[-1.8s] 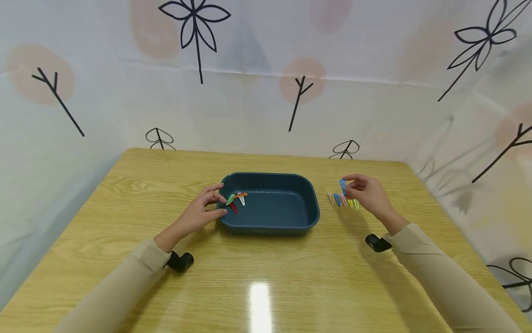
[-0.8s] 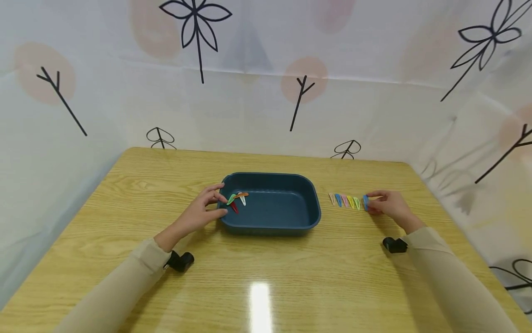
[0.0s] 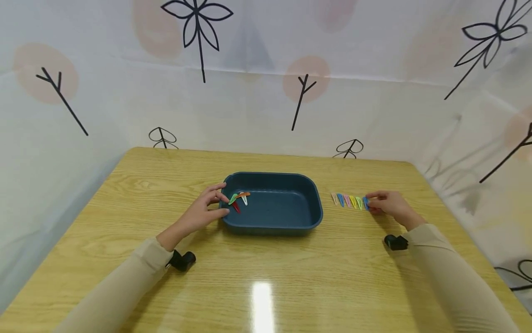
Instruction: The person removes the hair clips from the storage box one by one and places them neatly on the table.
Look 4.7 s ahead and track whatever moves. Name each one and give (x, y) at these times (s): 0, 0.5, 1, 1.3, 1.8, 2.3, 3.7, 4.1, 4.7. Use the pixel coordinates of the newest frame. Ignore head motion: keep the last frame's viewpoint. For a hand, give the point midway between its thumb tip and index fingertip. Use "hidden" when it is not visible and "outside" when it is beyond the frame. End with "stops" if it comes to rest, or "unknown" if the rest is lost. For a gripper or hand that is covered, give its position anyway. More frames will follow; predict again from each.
right hand: (375, 200) (371, 187) (360, 177) (349, 174) (328, 172) (306, 173) (259, 193) (253, 194) (250, 197)

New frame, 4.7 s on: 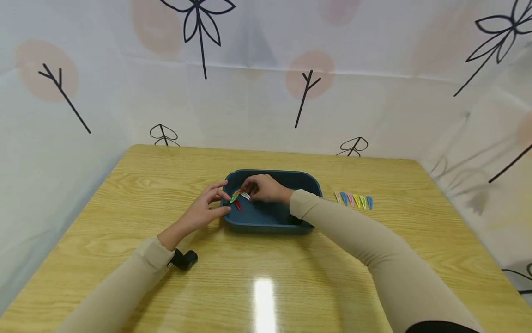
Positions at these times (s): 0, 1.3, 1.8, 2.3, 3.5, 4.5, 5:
white hair clip: (245, 195) (262, 179) (289, 177) (317, 182) (365, 195) (379, 204) (379, 203)
right hand: (252, 196) (269, 179) (296, 175) (324, 182) (375, 195) (388, 203) (387, 203)

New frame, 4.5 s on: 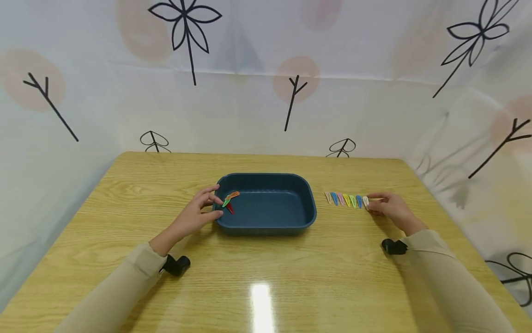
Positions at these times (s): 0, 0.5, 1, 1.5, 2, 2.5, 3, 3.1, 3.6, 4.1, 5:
right hand: (376, 202) (374, 201) (378, 200) (373, 191) (361, 183) (347, 178) (330, 173) (325, 173) (301, 171) (277, 173) (247, 193)

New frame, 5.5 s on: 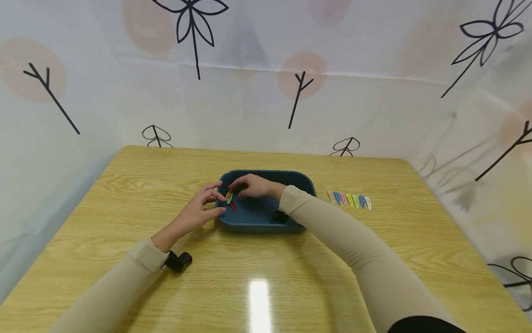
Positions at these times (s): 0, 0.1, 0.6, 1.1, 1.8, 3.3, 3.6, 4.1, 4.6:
green hair clip: (229, 199) (229, 199) (234, 198) (240, 199) (249, 198) (256, 183) (265, 180) (282, 181) (300, 181)
right hand: (241, 193) (239, 194) (242, 197) (246, 199) (256, 202) (262, 185) (271, 182) (289, 181) (306, 182)

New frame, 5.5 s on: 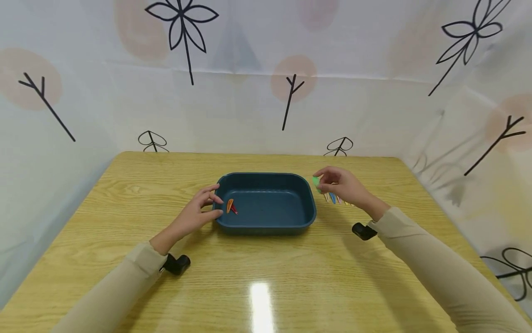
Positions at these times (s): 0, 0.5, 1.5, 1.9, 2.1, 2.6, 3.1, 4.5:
green hair clip: (316, 182) (331, 185) (364, 191) (369, 200) stops
right hand: (323, 182) (339, 184) (373, 189) (379, 196) (378, 197) (377, 199) (377, 198) (346, 177)

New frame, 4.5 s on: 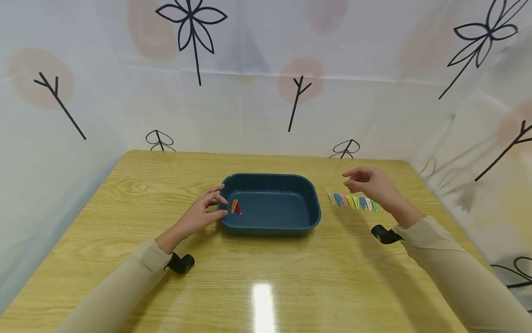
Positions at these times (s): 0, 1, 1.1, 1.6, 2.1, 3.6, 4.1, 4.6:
red hair clip: (239, 210) (239, 210) (239, 210) (239, 210) (239, 210) (243, 203) (248, 201) (247, 190)
right hand: (352, 180) (309, 177) (305, 177) (287, 178) (272, 183) (249, 201) (253, 203) (253, 192)

